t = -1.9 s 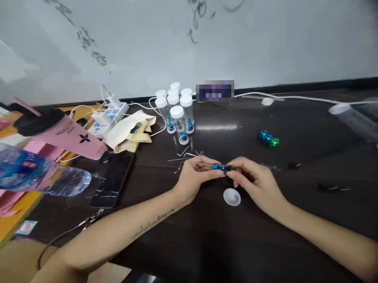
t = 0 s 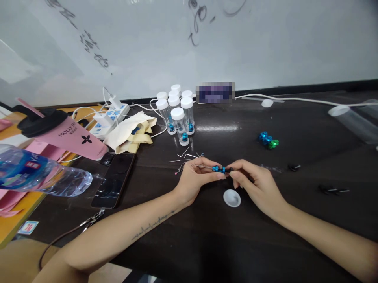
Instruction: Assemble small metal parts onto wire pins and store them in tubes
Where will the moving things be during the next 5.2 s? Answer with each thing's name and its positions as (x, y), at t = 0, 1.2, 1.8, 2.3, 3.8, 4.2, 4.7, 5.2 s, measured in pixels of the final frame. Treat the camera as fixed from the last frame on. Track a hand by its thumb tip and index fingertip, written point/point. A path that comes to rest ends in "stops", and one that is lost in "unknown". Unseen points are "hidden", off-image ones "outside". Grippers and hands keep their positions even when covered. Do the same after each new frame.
left hand: (225, 177)/(219, 167) (226, 178)/(220, 168) (223, 171)/(220, 164) (222, 171)/(220, 165) (223, 174)/(219, 168) (224, 174)/(219, 169) (224, 173)/(218, 168) (226, 176)/(220, 170)
right hand: (230, 171)/(228, 173) (229, 173)/(227, 174) (228, 172)/(227, 173) (227, 174)/(226, 173) (229, 172)/(228, 173) (228, 172)/(228, 174) (228, 174)/(228, 172) (229, 171)/(233, 181)

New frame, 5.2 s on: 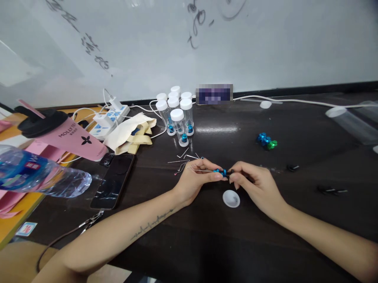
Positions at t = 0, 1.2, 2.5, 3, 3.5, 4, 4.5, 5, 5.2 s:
right hand: (228, 172)/(232, 181) (230, 170)/(228, 176) (230, 173)/(226, 169) (227, 171)/(227, 174) (228, 172)/(225, 170) (230, 168)/(227, 176) (228, 172)/(227, 168) (236, 166)/(230, 180) (229, 169)/(227, 176)

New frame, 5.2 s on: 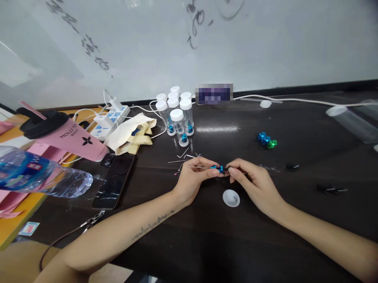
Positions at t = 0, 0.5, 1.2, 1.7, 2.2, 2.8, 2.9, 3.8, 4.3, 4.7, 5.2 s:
right hand: (229, 169)/(226, 176) (229, 169)/(227, 176) (229, 172)/(225, 167) (227, 172)/(226, 172) (232, 166)/(226, 171) (228, 171)/(226, 169) (227, 172)/(226, 167) (227, 173)/(226, 172) (228, 172)/(227, 174) (237, 164)/(226, 169) (230, 169)/(226, 174)

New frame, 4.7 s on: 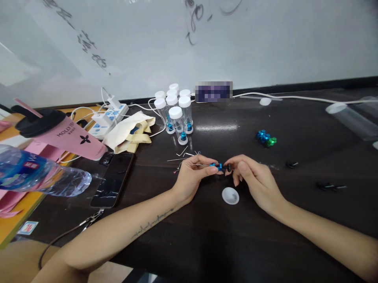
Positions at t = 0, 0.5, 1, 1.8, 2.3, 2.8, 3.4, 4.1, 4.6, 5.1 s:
right hand: (237, 162)/(226, 167) (229, 167)/(226, 172) (227, 171)/(224, 165) stops

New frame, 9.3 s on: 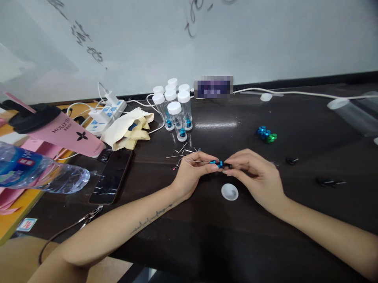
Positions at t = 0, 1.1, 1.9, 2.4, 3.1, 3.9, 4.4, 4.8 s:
left hand: (220, 168)/(216, 161) (221, 171)/(216, 163) (224, 176)/(218, 166) (219, 167)/(214, 160) stops

